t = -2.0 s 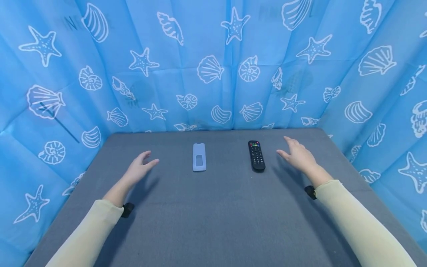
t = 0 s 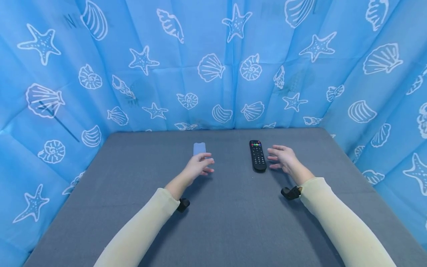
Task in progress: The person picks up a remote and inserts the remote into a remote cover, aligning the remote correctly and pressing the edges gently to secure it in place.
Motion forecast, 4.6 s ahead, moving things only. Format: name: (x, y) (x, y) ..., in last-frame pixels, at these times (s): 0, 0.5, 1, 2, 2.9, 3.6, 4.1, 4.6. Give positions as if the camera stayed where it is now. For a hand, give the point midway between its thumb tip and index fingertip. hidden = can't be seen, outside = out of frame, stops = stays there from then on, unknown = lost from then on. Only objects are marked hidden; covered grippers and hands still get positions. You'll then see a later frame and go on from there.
black remote control: (258, 156) (258, 156) (258, 156) (258, 156) (256, 155) (253, 151) (246, 147) (242, 144)
left hand: (215, 157) (226, 160) (234, 160) (250, 158) (258, 163) (254, 158) (246, 155) (242, 153)
right hand: (276, 147) (276, 150) (273, 151) (270, 155) (268, 157) (264, 155) (256, 150) (253, 148)

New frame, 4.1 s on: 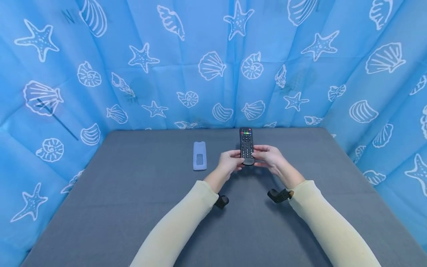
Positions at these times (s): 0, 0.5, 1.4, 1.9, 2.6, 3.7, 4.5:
black remote control: (247, 146) (243, 143) (236, 138) stops
left hand: (247, 154) (243, 153) (235, 150) (234, 150) (234, 150) (235, 151) (239, 152)
right hand: (257, 150) (254, 148) (247, 144) (246, 143) (247, 140) (248, 131) (246, 131)

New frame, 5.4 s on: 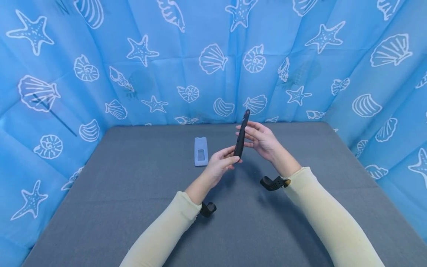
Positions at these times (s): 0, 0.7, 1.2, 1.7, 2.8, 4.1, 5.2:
left hand: (242, 151) (243, 150) (241, 151) (238, 148) (217, 149) (198, 150) (198, 142)
right hand: (248, 124) (252, 122) (250, 124) (245, 128) (250, 128) (249, 131) (249, 135)

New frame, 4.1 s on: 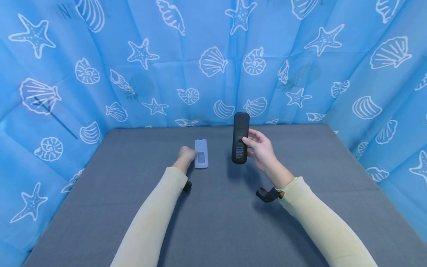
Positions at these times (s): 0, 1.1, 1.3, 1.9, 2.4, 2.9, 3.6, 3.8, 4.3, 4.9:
black remote control: (240, 138) (240, 142) (239, 143) (234, 148) (226, 155) (226, 155) (225, 159) stops
translucent remote cover: (202, 153) (198, 148) (200, 145) (201, 133) (203, 130) (203, 127) (209, 129) (208, 130) stops
left hand: (198, 152) (198, 144) (199, 141) (203, 128) (205, 123) (206, 120) (210, 123) stops
right hand: (249, 133) (249, 137) (248, 138) (242, 142) (233, 148) (232, 148) (230, 151) (231, 151) (231, 152) (229, 155)

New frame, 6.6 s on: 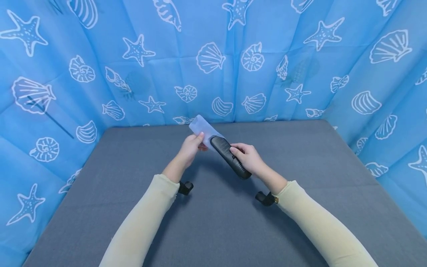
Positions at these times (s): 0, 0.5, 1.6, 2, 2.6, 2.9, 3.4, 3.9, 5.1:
black remote control: (230, 156) (230, 155) (225, 153) (228, 155) (230, 155) (229, 155) (226, 155) (226, 152) (245, 151)
translucent remote cover: (207, 133) (210, 129) (206, 126) (209, 128) (211, 129) (214, 129) (212, 126) (212, 125) (225, 171)
left hand: (210, 135) (214, 136) (212, 130) (211, 135) (210, 131) (214, 133) (212, 132) (213, 130) (234, 162)
right hand: (235, 147) (233, 146) (228, 146) (229, 147) (230, 150) (229, 148) (226, 147) (229, 140) (243, 151)

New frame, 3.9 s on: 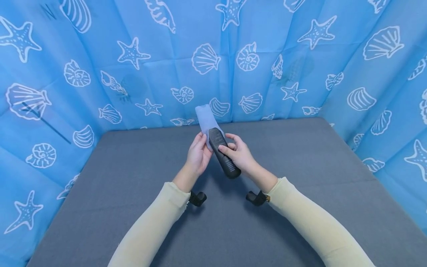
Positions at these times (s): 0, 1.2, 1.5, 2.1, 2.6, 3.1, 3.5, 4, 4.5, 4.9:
black remote control: (223, 152) (242, 151) (236, 148) (231, 132) (229, 130) (227, 130) stops
translucent remote cover: (209, 126) (223, 171) (220, 170) (222, 162) stops
left hand: (210, 131) (231, 162) (232, 158) (227, 152) (229, 148) (229, 143) (226, 141) stops
right hand: (226, 140) (240, 151) (237, 148) (242, 104) (242, 104) (238, 105) (237, 106) stops

